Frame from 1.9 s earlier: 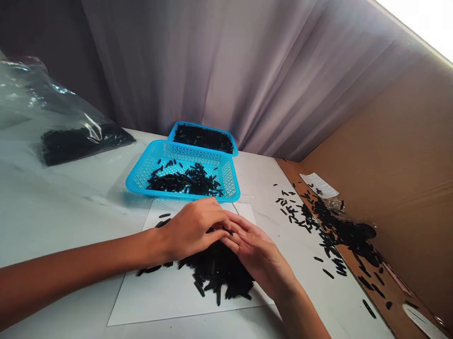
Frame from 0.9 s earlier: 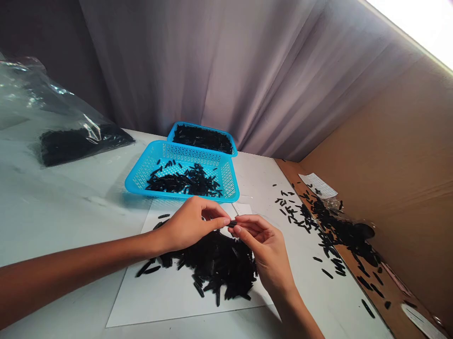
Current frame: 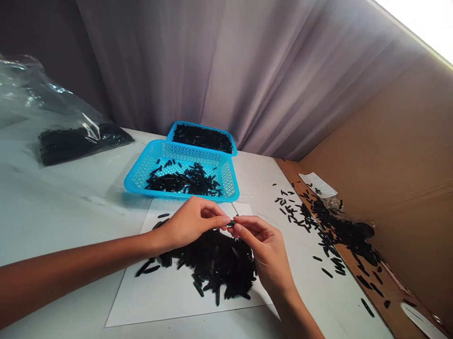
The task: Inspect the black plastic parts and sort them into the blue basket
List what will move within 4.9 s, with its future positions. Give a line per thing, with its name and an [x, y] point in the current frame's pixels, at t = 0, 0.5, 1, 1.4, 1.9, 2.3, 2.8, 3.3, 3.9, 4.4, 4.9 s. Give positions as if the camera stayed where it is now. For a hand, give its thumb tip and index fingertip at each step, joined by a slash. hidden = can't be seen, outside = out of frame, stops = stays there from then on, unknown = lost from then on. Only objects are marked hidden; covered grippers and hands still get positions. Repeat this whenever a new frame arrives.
small black plastic part: [231, 223] [232, 223] [232, 224] [231, 222] [233, 220] [233, 223] [232, 223] [208, 178] hidden hidden hidden
left hand: [232, 220]/[231, 227] [232, 219]/[231, 226] [231, 220]/[231, 227] [230, 225]/[231, 224] [232, 223]/[236, 220] [232, 222]/[231, 224] [231, 223]/[230, 224] [207, 180]/[207, 181] [213, 248]/[218, 236] [212, 245]/[217, 233] [227, 226]/[230, 227]
right hand: [235, 224]/[233, 219] [235, 224]/[235, 219] [234, 224]/[234, 219] [235, 223]/[235, 221] [237, 224]/[238, 222] [235, 227]/[237, 224] [234, 227]/[236, 219] [225, 233]/[223, 220] [227, 231]/[219, 231] [220, 237]/[214, 226] [227, 226]/[222, 228]

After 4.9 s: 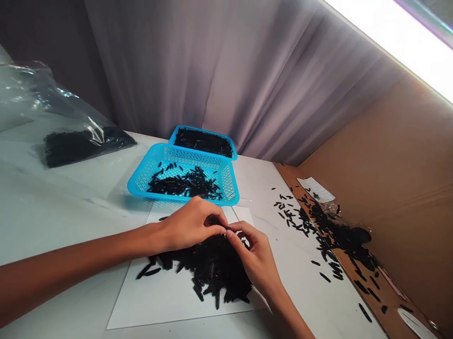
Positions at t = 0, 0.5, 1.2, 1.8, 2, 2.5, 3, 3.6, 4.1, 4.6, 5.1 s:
small black plastic part: [226, 229] [230, 226] [231, 225] [230, 225] [229, 225] [232, 227] [233, 229] [233, 225] [230, 225] [222, 206] hidden
left hand: [228, 229]/[230, 230] [227, 226]/[231, 227] [228, 225]/[229, 224] [228, 226]/[227, 224] [228, 228]/[227, 224] [231, 225]/[234, 228] [231, 231]/[234, 233] [232, 232]/[231, 223] [228, 224]/[232, 222] [219, 206]/[223, 208] [215, 196]/[213, 196]
right hand: [227, 229]/[223, 231] [233, 225]/[229, 231] [232, 226]/[227, 233] [233, 225]/[227, 236] [230, 227]/[225, 240] [234, 224]/[228, 240] [236, 227]/[231, 230] [234, 227]/[231, 226] [234, 224]/[229, 230] [228, 227]/[223, 226] [216, 246]/[213, 234]

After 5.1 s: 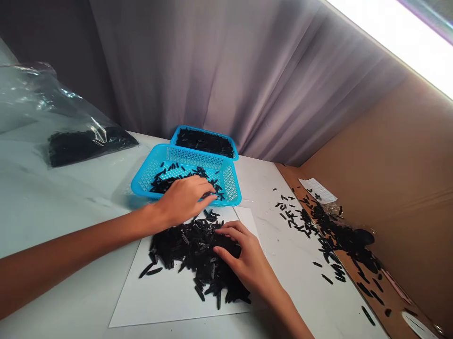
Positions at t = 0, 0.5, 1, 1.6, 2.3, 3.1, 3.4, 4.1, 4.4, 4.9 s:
small black plastic part: hidden [226, 229] [229, 226] [235, 223] [229, 225] stops
left hand: [215, 196]/[213, 196] [219, 232]/[220, 234] [228, 231]/[231, 226] [227, 223]/[226, 224] [229, 228]/[232, 222] [228, 226]/[229, 225] [229, 228]/[229, 226] [226, 226]/[228, 226] [226, 226]/[227, 227] [228, 227]/[230, 225]
right hand: [216, 247]/[213, 234] [225, 233]/[224, 232] [227, 231]/[226, 230] [236, 224]/[234, 224] [231, 226]/[229, 226] [227, 231]/[225, 228] [228, 231]/[227, 229] [227, 231]/[228, 231] [228, 230]/[228, 227] [228, 230]/[227, 227]

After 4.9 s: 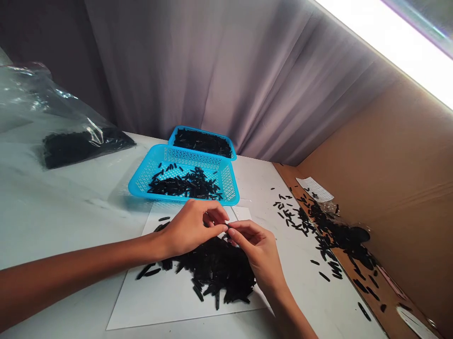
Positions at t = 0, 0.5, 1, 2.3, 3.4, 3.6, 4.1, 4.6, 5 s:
left hand: [227, 226]/[228, 224] [229, 227]/[229, 226] [227, 223]/[232, 220] [227, 235]/[233, 234] [218, 233]/[220, 236] [218, 234]/[219, 237] [218, 241]/[225, 237] [223, 228]/[225, 229] [220, 228]/[226, 230]
right hand: [227, 229]/[226, 227] [229, 228]/[228, 227] [229, 228]/[227, 226] [219, 236]/[217, 234] [222, 240]/[217, 234] [222, 240]/[217, 235] [225, 239]/[220, 236] [225, 229]/[222, 225] [223, 229]/[223, 232]

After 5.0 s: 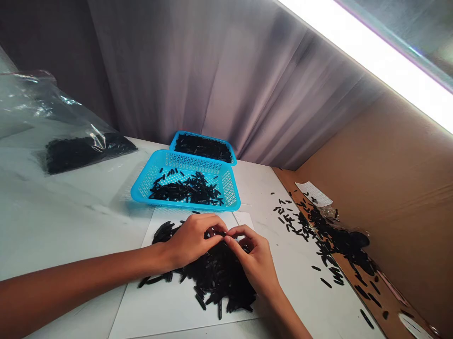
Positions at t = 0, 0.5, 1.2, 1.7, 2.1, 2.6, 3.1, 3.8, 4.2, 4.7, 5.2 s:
left hand: [222, 234]/[228, 235] [223, 237]/[226, 236] [226, 235]/[225, 237] [224, 234]/[231, 234] [224, 235]/[225, 237] [225, 234]/[226, 235] [225, 235]/[228, 237] [223, 237]/[221, 240] [227, 239]/[217, 240] [223, 242]/[226, 244] [222, 231]/[229, 231]
right hand: [225, 235]/[225, 237] [225, 236]/[222, 234] [229, 232]/[228, 238] [227, 233]/[223, 235] [228, 232]/[225, 239] [230, 232]/[228, 235] [228, 233]/[222, 234] [226, 234]/[224, 237] [229, 232]/[229, 239] [235, 227]/[235, 235] [244, 226]/[247, 230]

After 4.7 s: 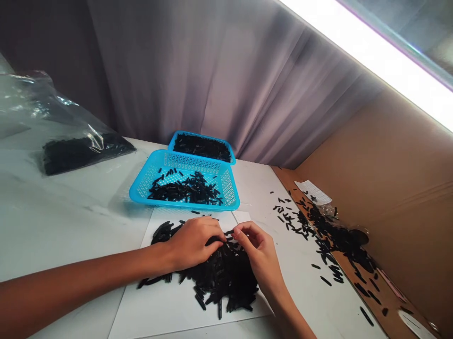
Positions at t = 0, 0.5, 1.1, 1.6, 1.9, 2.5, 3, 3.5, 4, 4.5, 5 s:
left hand: [222, 242]/[225, 244] [221, 231]/[228, 231] [223, 235]/[229, 236] [224, 239]/[234, 233] [225, 238]/[231, 235] [223, 231]/[226, 231] [222, 231]/[228, 233] [223, 233]/[230, 234] [222, 234]/[229, 239] [220, 237]/[229, 240] [219, 238]/[229, 241]
right hand: [234, 227]/[234, 234] [243, 225]/[246, 229] [225, 233]/[223, 238] [228, 231]/[225, 238] [229, 230]/[226, 238] [226, 232]/[224, 235] [225, 233]/[222, 237] [226, 233]/[221, 237] [224, 232]/[224, 239] [224, 235]/[224, 241] [224, 236]/[223, 243]

